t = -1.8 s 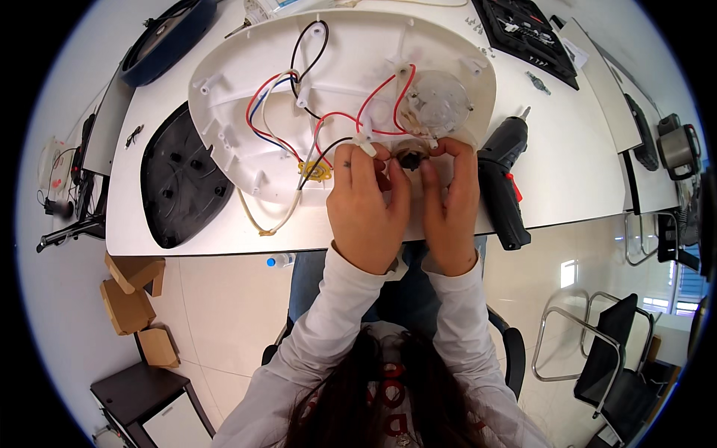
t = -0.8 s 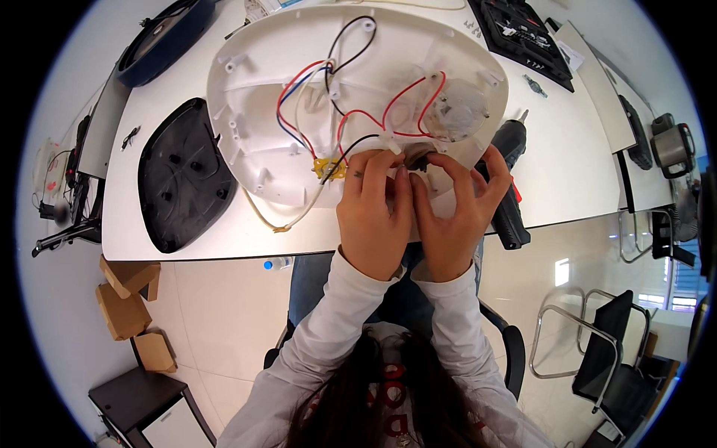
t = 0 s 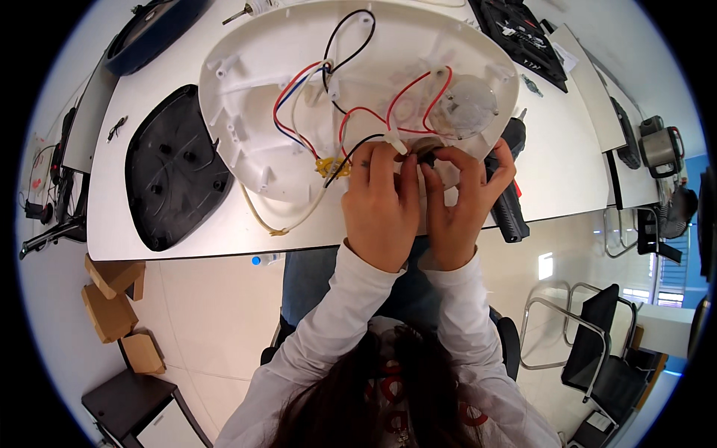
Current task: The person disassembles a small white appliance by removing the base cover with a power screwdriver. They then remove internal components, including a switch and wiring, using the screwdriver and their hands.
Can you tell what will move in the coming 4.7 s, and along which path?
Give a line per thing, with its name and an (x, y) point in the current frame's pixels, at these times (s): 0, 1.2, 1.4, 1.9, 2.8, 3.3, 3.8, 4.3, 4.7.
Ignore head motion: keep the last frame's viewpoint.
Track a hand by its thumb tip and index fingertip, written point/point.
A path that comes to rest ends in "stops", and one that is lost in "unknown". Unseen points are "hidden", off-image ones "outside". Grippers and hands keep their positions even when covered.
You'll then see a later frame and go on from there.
white plastic appliance housing with wiring: (358, 99) (371, 114) (367, 116) (361, 116) (312, 108) (292, 122) (297, 124) (298, 117) (309, 112)
left hand: (404, 160)/(399, 151) (420, 180)/(413, 151) (422, 179)/(411, 155) (421, 186)/(403, 154) (371, 189)/(355, 160) (347, 198)/(336, 192) (344, 192)/(341, 198) (332, 193)/(339, 206) (338, 188)/(345, 214)
right hand: (433, 168)/(440, 151) (427, 165)/(444, 173) (427, 167)/(443, 174) (431, 183)/(442, 178) (421, 143)/(385, 137) (364, 181)/(338, 157) (355, 178)/(347, 162) (338, 168)/(333, 165) (342, 182)/(343, 166)

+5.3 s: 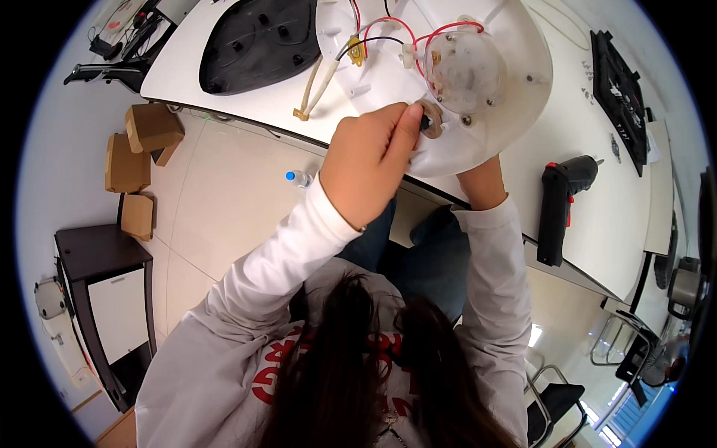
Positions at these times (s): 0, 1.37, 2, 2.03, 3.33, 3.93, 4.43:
white plastic appliance housing with wiring: (426, 54) (432, 43) (434, 47) (435, 48) (447, 53) (444, 53) (485, 57)
left hand: (425, 112)/(409, 142) (432, 145)/(426, 103) (427, 151)/(426, 107) (425, 149)/(427, 107) (430, 155)/(423, 115) (435, 145)/(445, 100) (485, 146)/(493, 107)
right hand: (429, 121)/(436, 95) (441, 136)/(436, 109) (444, 136)/(440, 111) (444, 135)/(440, 110) (455, 128)/(452, 103) (485, 119)/(487, 96) (545, 204)/(594, 188)

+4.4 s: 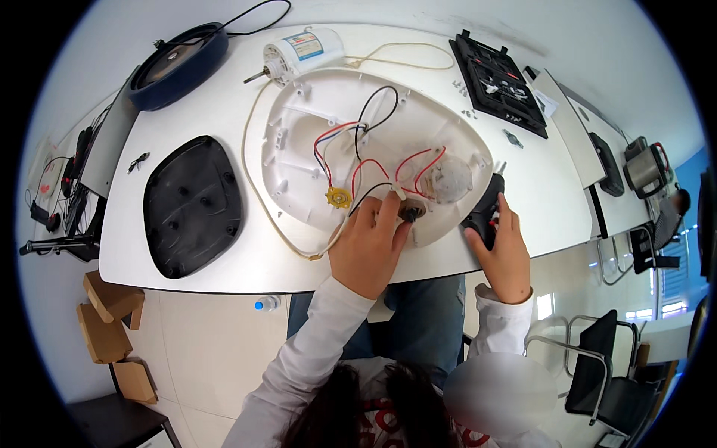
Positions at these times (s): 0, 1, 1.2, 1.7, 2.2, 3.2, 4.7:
white plastic appliance housing with wiring: (372, 155) (367, 139) stops
black and red power screwdriver: (485, 213) (476, 281) (462, 285) (459, 281) (458, 281) (470, 275) (466, 274)
left hand: (404, 226)/(395, 196) (403, 212)/(388, 175) (396, 210)/(391, 172) stops
right hand: (474, 233)/(507, 195) (445, 340)/(491, 289) (426, 343)/(477, 296) (420, 340)/(473, 293) (418, 339)/(473, 294) (432, 331)/(481, 286) (431, 331)/(478, 287)

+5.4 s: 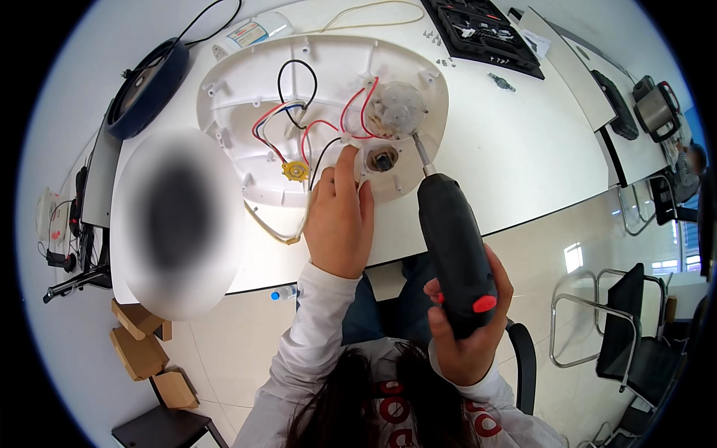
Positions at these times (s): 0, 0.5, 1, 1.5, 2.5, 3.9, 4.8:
black and red power screwdriver: (454, 244) (455, 237) (468, 230) (468, 230) (470, 233) (478, 246) (466, 173)
right hand: (424, 311)/(482, 252) (424, 303)/(482, 244) (444, 294)/(492, 231) (447, 292)/(498, 227) (450, 295)/(499, 232) (462, 305)/(508, 241) (463, 209)/(484, 156)

